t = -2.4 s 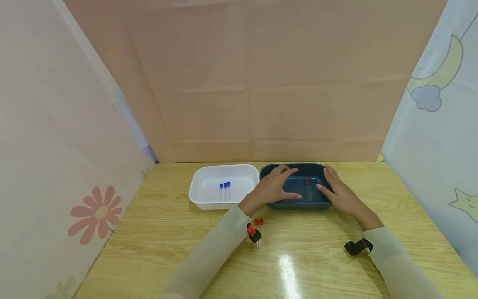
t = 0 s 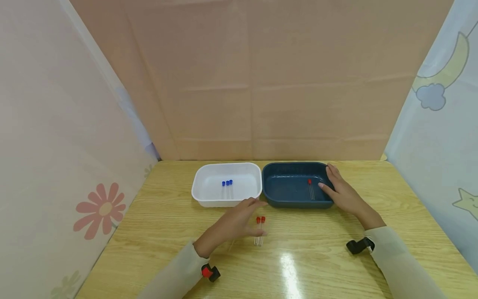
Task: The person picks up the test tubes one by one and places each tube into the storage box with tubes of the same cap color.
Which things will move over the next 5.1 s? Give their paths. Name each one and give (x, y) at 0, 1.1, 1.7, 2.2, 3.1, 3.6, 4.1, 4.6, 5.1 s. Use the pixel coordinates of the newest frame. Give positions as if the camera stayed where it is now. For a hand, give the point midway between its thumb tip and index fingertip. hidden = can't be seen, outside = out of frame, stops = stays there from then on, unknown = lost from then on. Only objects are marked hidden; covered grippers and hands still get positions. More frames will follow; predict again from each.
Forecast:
red-capped test tube: (257, 231) (257, 231) (257, 231) (257, 231) (260, 228) (267, 223) (274, 216) (282, 208) (289, 198)
left hand: (271, 221) (263, 232) (263, 233) (263, 234) (264, 231) (271, 226) (279, 220) (288, 211) (294, 200)

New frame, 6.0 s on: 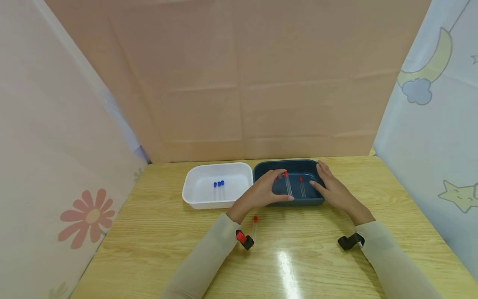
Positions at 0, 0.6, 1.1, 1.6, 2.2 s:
red-capped test tube: (288, 185) (290, 182) (293, 181) (296, 181) (300, 184)
left hand: (294, 185) (296, 182) (299, 181) (303, 181) (306, 184)

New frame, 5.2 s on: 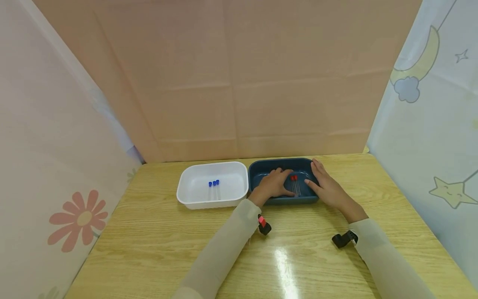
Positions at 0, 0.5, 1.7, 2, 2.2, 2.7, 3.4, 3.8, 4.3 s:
left hand: (301, 185) (299, 185) (293, 185) (292, 187) (290, 188) (285, 195) (273, 208) (268, 215) (261, 226)

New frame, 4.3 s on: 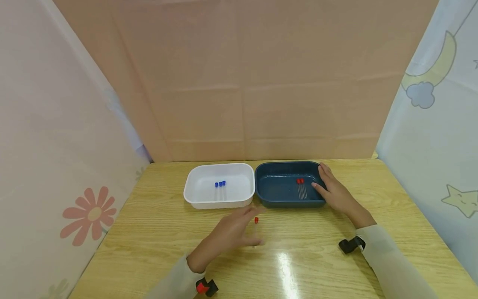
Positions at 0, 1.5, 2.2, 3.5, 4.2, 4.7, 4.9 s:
red-capped test tube: (255, 232) (255, 232) (255, 232) (265, 217) (272, 204) (277, 198) (279, 195)
left hand: (269, 229) (260, 235) (261, 235) (271, 219) (277, 205) (282, 200) (285, 197)

